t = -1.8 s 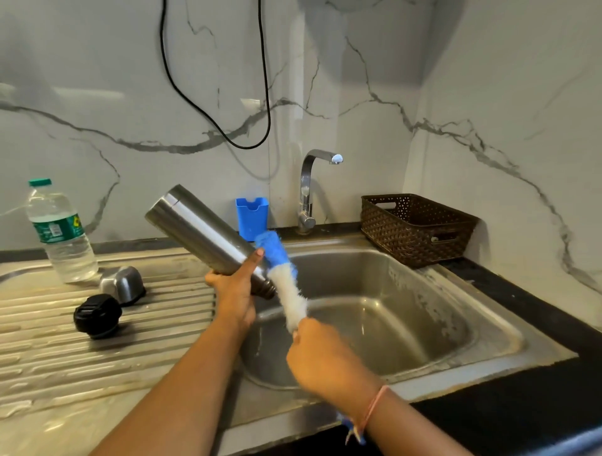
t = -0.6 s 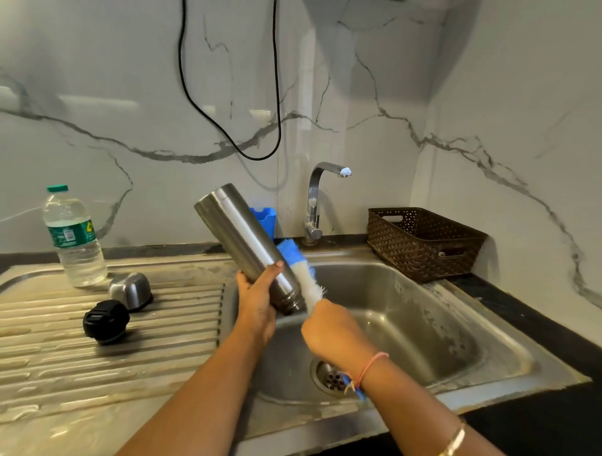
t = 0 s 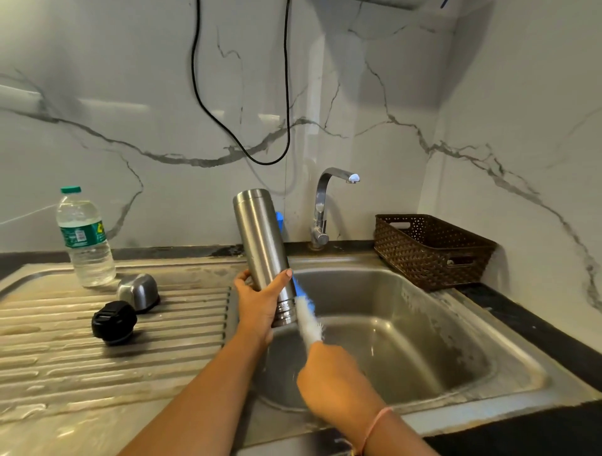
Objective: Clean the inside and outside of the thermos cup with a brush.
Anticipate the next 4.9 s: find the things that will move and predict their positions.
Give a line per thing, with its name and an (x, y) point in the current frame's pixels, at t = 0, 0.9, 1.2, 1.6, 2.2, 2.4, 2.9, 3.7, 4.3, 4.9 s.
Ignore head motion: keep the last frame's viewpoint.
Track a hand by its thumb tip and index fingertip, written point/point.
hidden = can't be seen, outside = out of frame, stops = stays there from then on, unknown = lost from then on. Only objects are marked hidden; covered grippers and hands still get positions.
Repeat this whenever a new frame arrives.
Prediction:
stainless steel thermos: (264, 252) (246, 259) (231, 260) (224, 261) (235, 258) (257, 261) (251, 263) (250, 271) (253, 272) (265, 270)
blue and white bottle brush: (309, 324) (314, 283) (304, 287) (302, 304) (307, 301) (319, 288) (329, 301) (348, 266) (292, 207) (278, 196)
left hand: (291, 271)/(257, 267) (288, 271)/(254, 271) (273, 267)/(247, 271) (270, 267)/(242, 267) (271, 269)/(253, 266) (292, 260)/(273, 268) (272, 259)/(278, 262) (283, 272)/(255, 274) (284, 271)/(255, 277) (295, 271)/(267, 271)
right hand: (306, 358)/(308, 346) (318, 320)/(318, 312) (311, 328)/(311, 320) (313, 345)/(310, 334) (312, 344)/(311, 336) (328, 316)/(324, 308) (337, 310)/(323, 318) (361, 297)/(360, 294) (317, 206)/(317, 206) (301, 172)/(304, 177)

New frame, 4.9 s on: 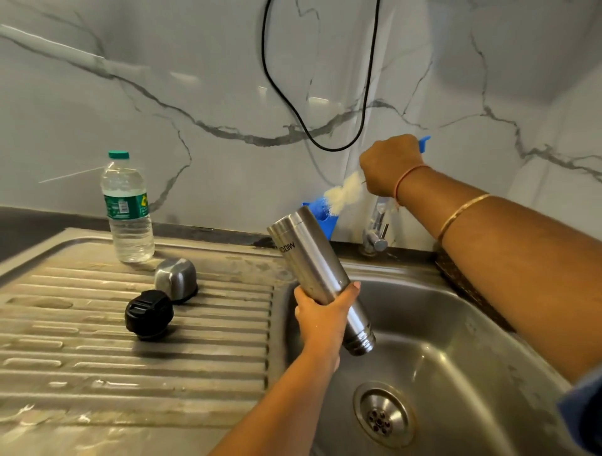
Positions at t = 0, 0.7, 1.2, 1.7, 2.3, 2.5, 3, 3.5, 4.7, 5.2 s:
stainless steel thermos: (321, 276) (337, 292) (366, 305) (363, 279) (374, 296) (373, 292) (384, 302) (392, 313) (368, 286) (385, 304)
blue and white bottle brush: (348, 190) (391, 189) (400, 209) (458, 347) (503, 306) (468, 338) (450, 352) (458, 326) (463, 281) (473, 297)
left hand: (359, 284)/(321, 278) (372, 306)/(337, 297) (393, 343)/(355, 302) (374, 337)/(354, 298) (381, 350)/(336, 271) (370, 349)/(321, 261) (364, 353)/(329, 258) (360, 351)/(365, 267) (355, 289)/(362, 301) (395, 327)/(370, 301)
right hand: (381, 165)/(386, 172) (432, 195)/(441, 191) (434, 231)/(443, 247) (534, 390)/(509, 347) (571, 351)/(544, 317) (545, 378)/(514, 328) (522, 390)/(490, 350) (528, 360)/(508, 351) (518, 315)/(502, 317) (530, 343)/(507, 330)

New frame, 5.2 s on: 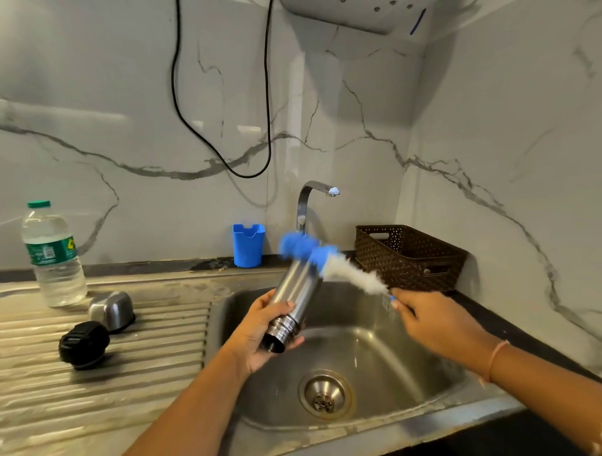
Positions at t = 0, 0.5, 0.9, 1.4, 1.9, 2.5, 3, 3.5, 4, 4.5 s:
stainless steel thermos: (295, 294) (303, 301) (301, 295) (271, 286) (297, 287) (303, 298) (299, 291) (268, 300) (284, 298) (307, 292)
blue and white bottle brush: (357, 275) (346, 310) (354, 295) (356, 273) (362, 255) (360, 289) (357, 263) (328, 282) (360, 263) (369, 259)
left hand: (300, 309)/(288, 296) (303, 338)/(274, 264) (307, 330)/(252, 263) (265, 288)/(272, 295) (298, 310)/(284, 287) (309, 334)/(270, 275) (307, 308)/(278, 300) (287, 301)/(286, 301) (303, 314)/(290, 303) (313, 333)/(296, 298)
right hand: (392, 299)/(383, 295) (385, 330)/(376, 328) (390, 316)/(380, 313) (389, 289)/(389, 299) (397, 272)/(396, 280) (395, 306)/(393, 314) (390, 279)/(394, 292) (366, 288)/(371, 302) (397, 279)/(397, 283) (405, 275)/(399, 270)

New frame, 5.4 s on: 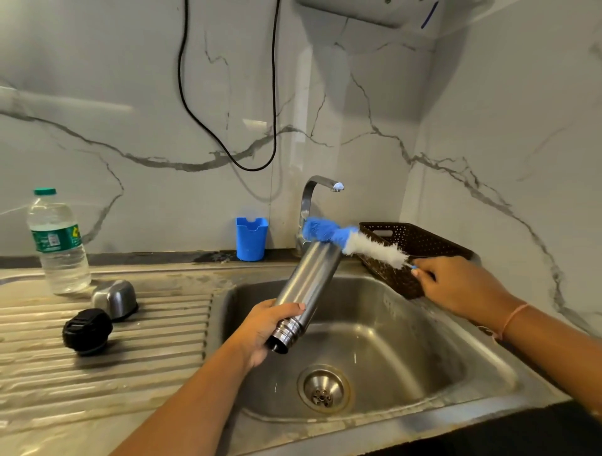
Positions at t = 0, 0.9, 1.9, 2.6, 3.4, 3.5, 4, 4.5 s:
stainless steel thermos: (308, 287) (308, 291) (315, 300) (299, 292) (306, 303) (298, 299) (298, 307) (308, 299)
blue and white bottle brush: (377, 250) (365, 251) (373, 258) (351, 285) (345, 290) (349, 285) (350, 294) (366, 256)
left hand: (306, 311)/(301, 309) (305, 304)/(307, 309) (323, 325)/(297, 287) (306, 309)/(302, 302) (309, 310)/(305, 311) (309, 311)/(303, 313) (311, 314)/(300, 310) (320, 318)/(301, 302)
right hand: (411, 266)/(403, 261) (401, 257)/(398, 260) (410, 263)/(409, 267) (392, 287)/(380, 288) (388, 288)/(371, 283) (391, 284)/(376, 279) (390, 298)/(386, 303) (403, 260)/(394, 259)

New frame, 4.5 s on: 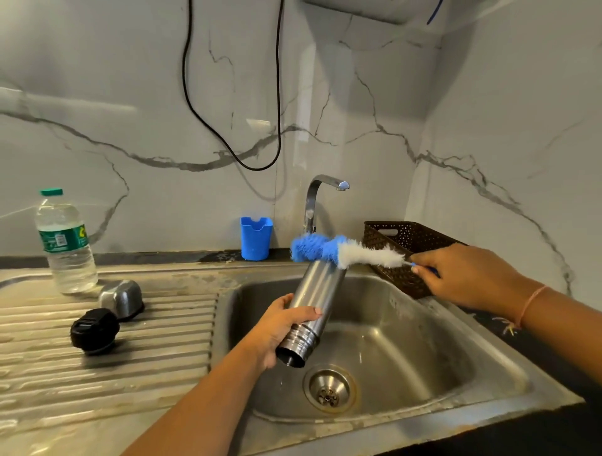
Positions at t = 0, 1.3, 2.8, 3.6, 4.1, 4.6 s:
stainless steel thermos: (314, 299) (296, 298) (296, 286) (293, 288) stops
blue and white bottle brush: (373, 256) (352, 289) (380, 247) (381, 250) (376, 249) (375, 252)
left hand: (326, 318)/(307, 302) (311, 311)/(306, 307) (311, 329)/(277, 273) (309, 328)/(274, 274) stops
right hand: (411, 260)/(401, 259) (397, 292)/(384, 291) (417, 268)/(410, 275) (418, 274)/(419, 285) (416, 270)/(405, 277) (413, 272)/(420, 292)

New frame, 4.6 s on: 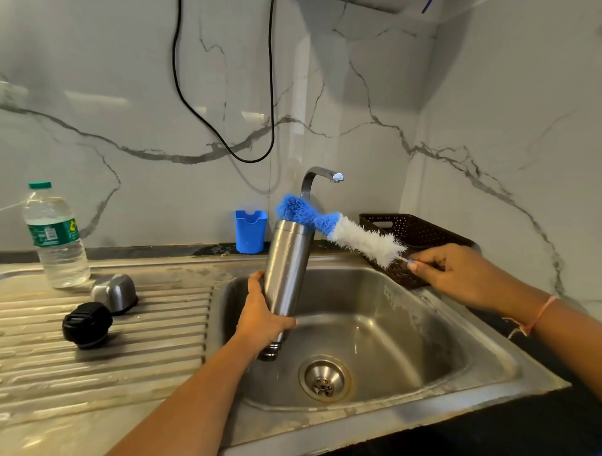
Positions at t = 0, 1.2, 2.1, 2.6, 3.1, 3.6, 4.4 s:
stainless steel thermos: (285, 283) (252, 244) (284, 283) (213, 233) (172, 237) stops
blue and white bottle brush: (369, 243) (327, 267) (333, 270) (329, 265) (321, 267) stops
left hand: (299, 321)/(265, 267) (291, 281)/(245, 255) (303, 319)/(270, 279) (239, 269)/(199, 238) (196, 265)/(160, 239) (189, 274)/(159, 238) (189, 277)/(138, 244)
right hand: (405, 262)/(412, 282) (351, 287)/(360, 303) (353, 291)/(352, 302) (350, 288)/(350, 304) (345, 289)/(348, 307) stops

